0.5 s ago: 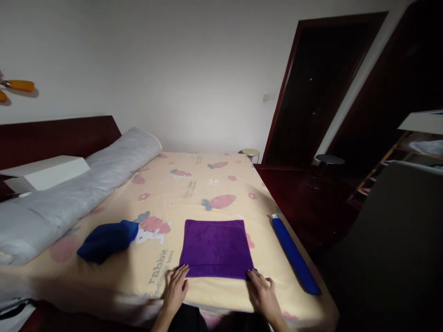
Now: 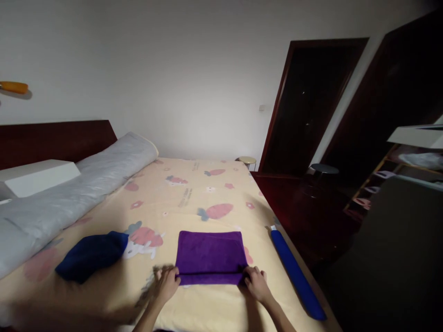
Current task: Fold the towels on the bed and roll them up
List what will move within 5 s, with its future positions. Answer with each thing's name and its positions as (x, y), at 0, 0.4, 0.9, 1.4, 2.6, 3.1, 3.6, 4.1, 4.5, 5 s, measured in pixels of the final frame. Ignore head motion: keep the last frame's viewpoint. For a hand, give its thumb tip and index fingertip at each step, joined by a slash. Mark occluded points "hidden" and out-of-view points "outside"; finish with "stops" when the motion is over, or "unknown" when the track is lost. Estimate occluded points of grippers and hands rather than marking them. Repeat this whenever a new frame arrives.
purple towel: (211, 258) (213, 255) (211, 252) (212, 270) (212, 271) (212, 269) (213, 264) (213, 259) stops
left hand: (174, 276)/(178, 276) (198, 287)/(207, 273) (178, 278)/(188, 268) (173, 294)/(181, 289) (198, 292)/(206, 273) (173, 296)/(186, 275) (181, 272)/(185, 268) (194, 272)/(196, 255) (205, 279)/(208, 259) (182, 276)/(193, 256)
right hand: (251, 278)/(245, 273) (212, 292)/(206, 271) (247, 277)/(239, 268) (250, 295)/(246, 292) (224, 295)/(223, 276) (249, 297)/(242, 276) (248, 275)/(244, 271) (235, 276)/(235, 258) (211, 279)/(209, 263) (238, 275)/(232, 259)

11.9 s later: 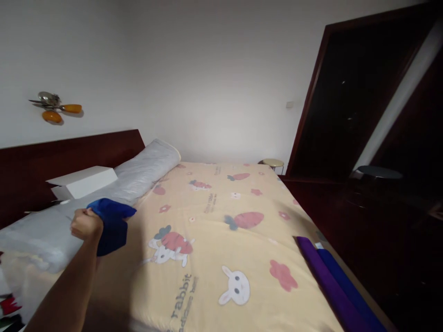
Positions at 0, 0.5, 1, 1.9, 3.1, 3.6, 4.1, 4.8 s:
blue towel: (111, 213) (105, 221) (157, 230) (247, 265) (239, 277) (236, 247) (233, 224) (233, 273)
dark blue crumpled towel: (113, 238) (128, 245) stops
left hand: (94, 211)/(96, 211) (95, 210)/(96, 213) (157, 212)/(157, 214) (252, 241)/(249, 248) (187, 264)/(179, 262) unknown

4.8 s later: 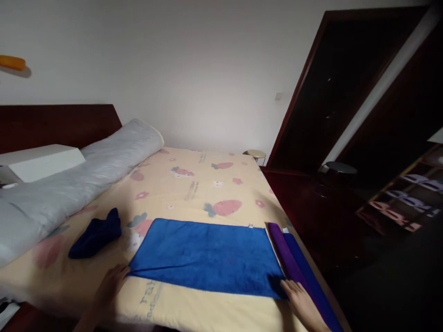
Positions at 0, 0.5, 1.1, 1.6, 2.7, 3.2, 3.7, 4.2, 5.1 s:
blue towel: (208, 256) (204, 266) stops
left hand: (125, 276)/(131, 272) (107, 292)/(119, 291) (198, 307)/(206, 284) (180, 304)/(189, 301) (193, 264)/(195, 249) (167, 254)/(167, 240) (160, 234)/(159, 225) (198, 246)/(203, 235) (141, 270)/(146, 253)
right hand: (296, 295)/(278, 283) (302, 324)/(282, 314) (206, 318)/(205, 293) (215, 329)/(208, 311) (211, 272)/(212, 256) (241, 270)/(246, 254) (257, 249)/(261, 239) (216, 250)/(218, 238) (259, 288)/(264, 270)

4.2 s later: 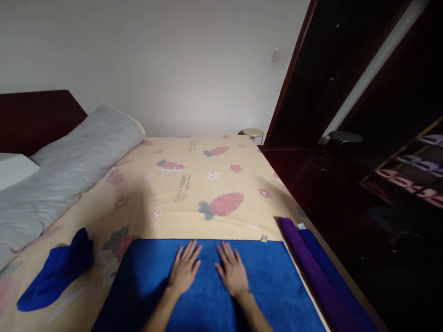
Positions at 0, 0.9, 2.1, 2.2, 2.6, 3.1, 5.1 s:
left hand: (196, 261)/(200, 246) (124, 310)/(129, 285) (142, 312)/(141, 293) (107, 331)/(117, 314) (196, 295)/(199, 274) (152, 293)/(149, 272) (206, 248)/(209, 241)
right hand: (218, 264)/(219, 247) (278, 310)/(281, 285) (252, 319)/(256, 292) (280, 328)/(284, 300) (207, 307)/(204, 283) (255, 297)/(262, 278) unknown

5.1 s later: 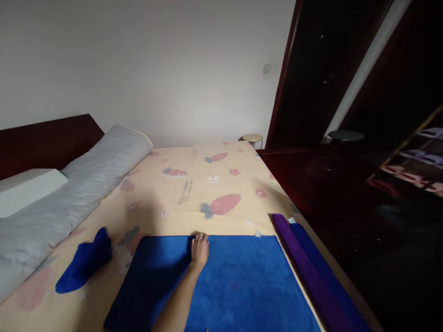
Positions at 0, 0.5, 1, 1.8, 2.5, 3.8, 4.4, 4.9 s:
blue towel: (210, 283) (212, 282) (209, 281) outside outside (201, 263) (209, 283) (212, 284)
left hand: (206, 242)/(208, 237) (208, 237)/(208, 236) (197, 216)/(194, 220) (53, 221)/(51, 217) outside unknown

